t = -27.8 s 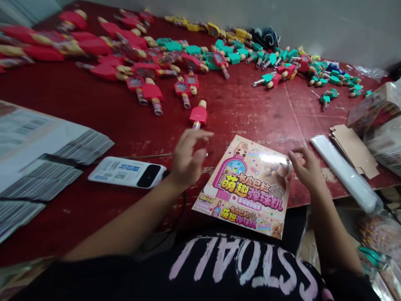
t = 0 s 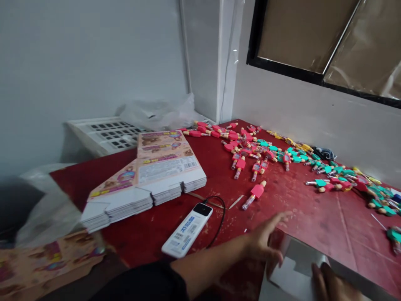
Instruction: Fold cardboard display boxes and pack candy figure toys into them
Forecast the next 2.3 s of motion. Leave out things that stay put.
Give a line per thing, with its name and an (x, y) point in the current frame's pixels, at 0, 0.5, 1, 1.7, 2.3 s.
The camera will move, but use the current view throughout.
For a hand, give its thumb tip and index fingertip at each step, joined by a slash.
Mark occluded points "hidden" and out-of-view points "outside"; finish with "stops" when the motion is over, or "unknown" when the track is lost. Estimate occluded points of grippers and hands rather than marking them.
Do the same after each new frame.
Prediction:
printed folding box with white flaps: (307, 272) (314, 284) (317, 283) (312, 276) (315, 274)
left hand: (284, 252)/(288, 217) (288, 282)/(291, 245) (286, 258)/(291, 239) (287, 258)/(293, 238) (298, 269)/(297, 238)

